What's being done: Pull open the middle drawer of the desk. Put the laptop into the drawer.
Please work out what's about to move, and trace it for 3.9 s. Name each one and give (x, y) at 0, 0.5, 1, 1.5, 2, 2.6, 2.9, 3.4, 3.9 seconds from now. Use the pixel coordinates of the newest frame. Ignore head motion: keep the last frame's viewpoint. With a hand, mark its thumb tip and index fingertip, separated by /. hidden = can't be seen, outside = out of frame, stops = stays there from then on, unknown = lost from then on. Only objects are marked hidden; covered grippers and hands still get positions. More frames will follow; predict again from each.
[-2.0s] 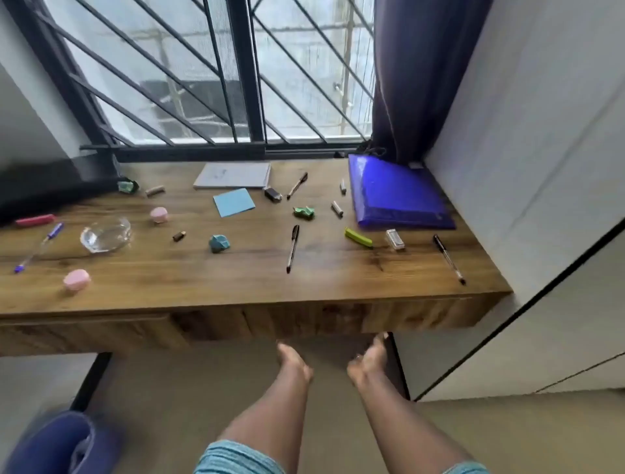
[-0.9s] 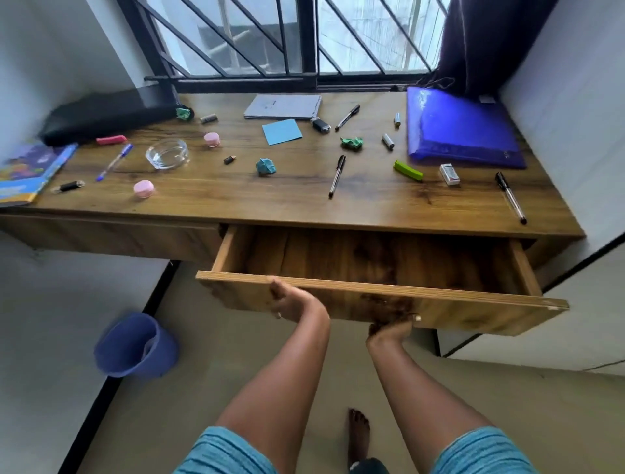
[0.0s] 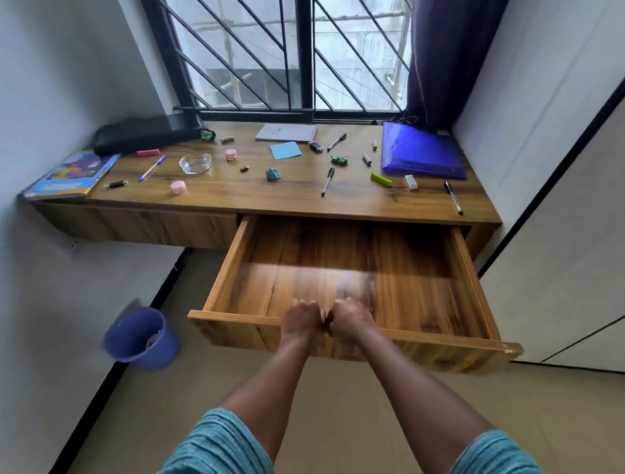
wooden desk drawer: (350, 298) (345, 314) (361, 345) stops
black zippered laptop case: (148, 133) (148, 133) (148, 133) (148, 133) (148, 133) (148, 133) (148, 133) (153, 127) (149, 110)
left hand: (324, 314)/(315, 314) (312, 351)/(303, 356) (305, 351)/(298, 356) (204, 260)/(202, 270) (99, 220)/(100, 228) (91, 163)/(94, 169) (95, 140)/(92, 149) (96, 136)/(96, 147) (92, 128)/(89, 141)
right hand: (327, 320)/(331, 319) (324, 383)/(323, 372) (318, 368)/(321, 376) (219, 269)/(217, 281) (118, 224)/(115, 234) (137, 151)/(138, 154) (158, 133)/(160, 143) (153, 120)/(171, 132) (152, 113)/(163, 111)

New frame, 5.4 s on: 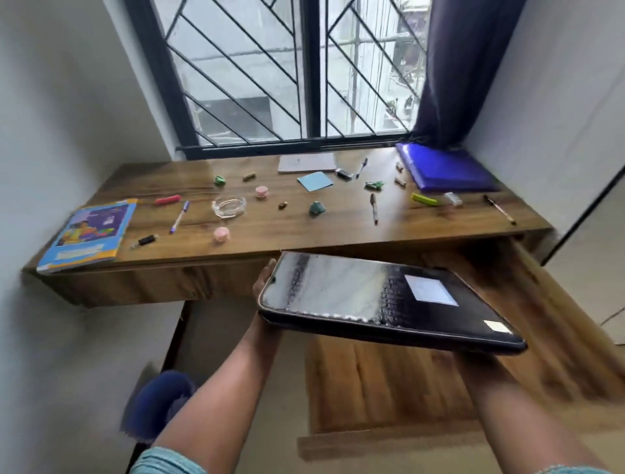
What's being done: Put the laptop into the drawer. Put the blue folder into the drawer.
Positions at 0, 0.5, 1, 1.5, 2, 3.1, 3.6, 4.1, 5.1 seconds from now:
black zippered laptop case: hidden (425, 315) (402, 307) (387, 299) (382, 300) (429, 269) stops
blue plastic folder: (445, 168) (445, 168) (445, 168) (445, 168) (445, 168) (445, 168) (452, 165) (472, 143) (427, 119)

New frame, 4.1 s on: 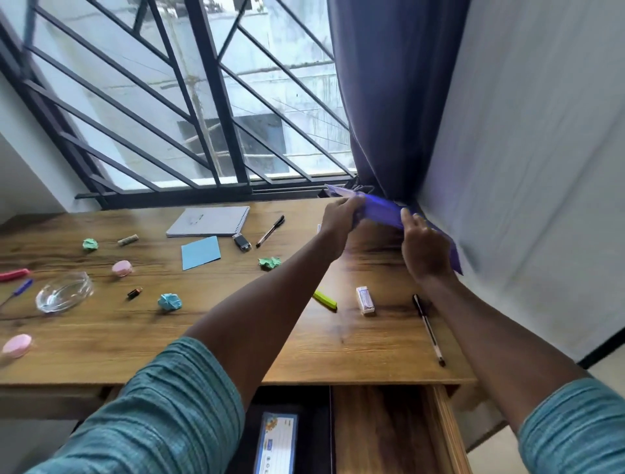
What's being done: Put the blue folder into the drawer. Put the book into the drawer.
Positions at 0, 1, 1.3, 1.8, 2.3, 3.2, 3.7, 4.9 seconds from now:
blue plastic folder: (395, 217) (269, 205) (241, 302) outside outside (223, 464) (209, 465) outside
left hand: (361, 201)/(363, 208) (126, 220)/(121, 220) (95, 318)/(109, 316) outside outside outside/(130, 462) outside/(112, 473) outside
right hand: (415, 237)/(405, 229) (345, 218)/(334, 191) (327, 337)/(311, 310) outside outside outside/(322, 456) outside/(306, 458) outside

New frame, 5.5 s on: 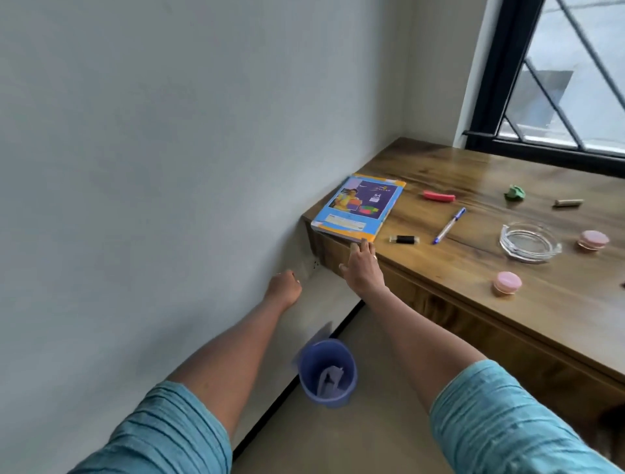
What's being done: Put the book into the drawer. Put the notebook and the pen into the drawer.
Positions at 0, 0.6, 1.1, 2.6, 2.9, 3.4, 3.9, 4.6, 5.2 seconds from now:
colorful book: (359, 206) (357, 210) (353, 165) outside outside outside outside outside outside
left hand: (295, 280)/(290, 275) (311, 250)/(308, 247) (316, 253)/(320, 254) outside outside outside outside outside outside
right hand: (343, 265)/(353, 246) (335, 237)/(344, 219) (362, 187)/(363, 172) outside unknown

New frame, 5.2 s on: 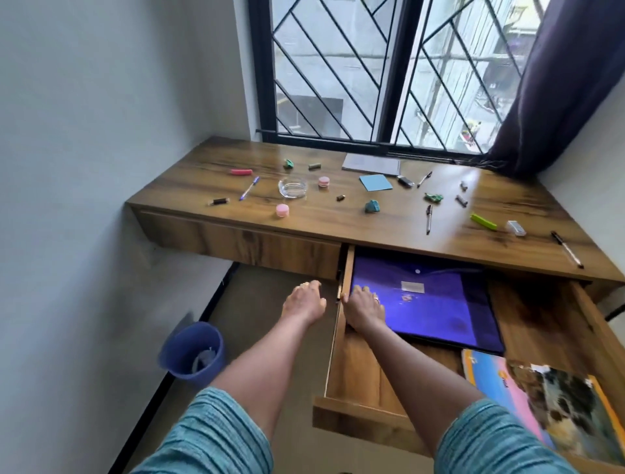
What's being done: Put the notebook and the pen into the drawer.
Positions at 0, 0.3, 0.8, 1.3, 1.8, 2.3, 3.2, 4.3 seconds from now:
spiral notebook with black cover and white back: (371, 164) (371, 164) (371, 164) (371, 164) (371, 164) (370, 162) (337, 119) (452, 265)
left hand: (324, 295)/(317, 283) (302, 263)/(300, 254) (318, 203)/(322, 197) (329, 166)/(330, 166) (336, 160)/(336, 166) (346, 158)/(345, 162) (328, 140)/(328, 122) (446, 252)/(431, 249)
right hand: (345, 293)/(354, 295) (316, 257)/(326, 260) (329, 206)/(337, 203) (359, 174)/(367, 176) (387, 164)/(393, 166) (393, 164)/(401, 167) (346, 110)/(361, 103) (469, 284)/(470, 266)

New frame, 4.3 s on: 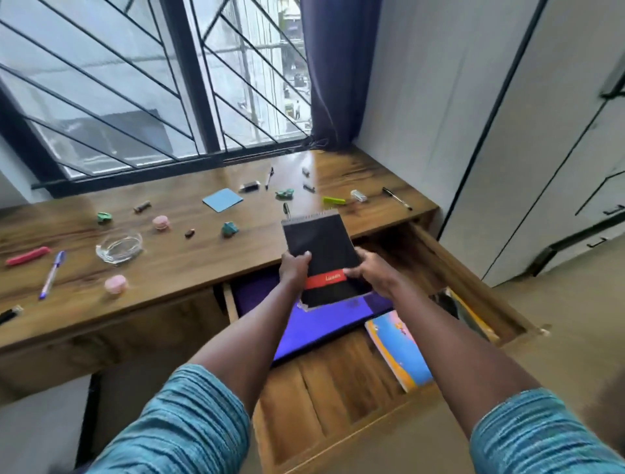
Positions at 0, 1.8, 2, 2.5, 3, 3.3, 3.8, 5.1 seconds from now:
spiral notebook with black cover and white back: (325, 259) (391, 266) (394, 262) stops
black-capped pen: (286, 209) (286, 209) (286, 209) (286, 209) (287, 212) (298, 213) (329, 302) (363, 388)
black-capped pen: (396, 198) (396, 198) (396, 198) (396, 198) (390, 194) (383, 199) (361, 286) (386, 388)
left hand: (315, 252)/(302, 252) (395, 285)/(384, 281) (394, 278)/(391, 273) (308, 220)/(299, 219) (284, 222)/(282, 226) (306, 213)/(296, 232) (332, 323)/(327, 327) (336, 362)/(328, 367)
right hand: (346, 275)/(340, 256) (428, 279)/(420, 268) (418, 265)/(415, 264) (403, 203)/(399, 206) (399, 195)/(396, 200) (390, 204)/(388, 202) (372, 299)/(362, 265) (354, 340)/(348, 345)

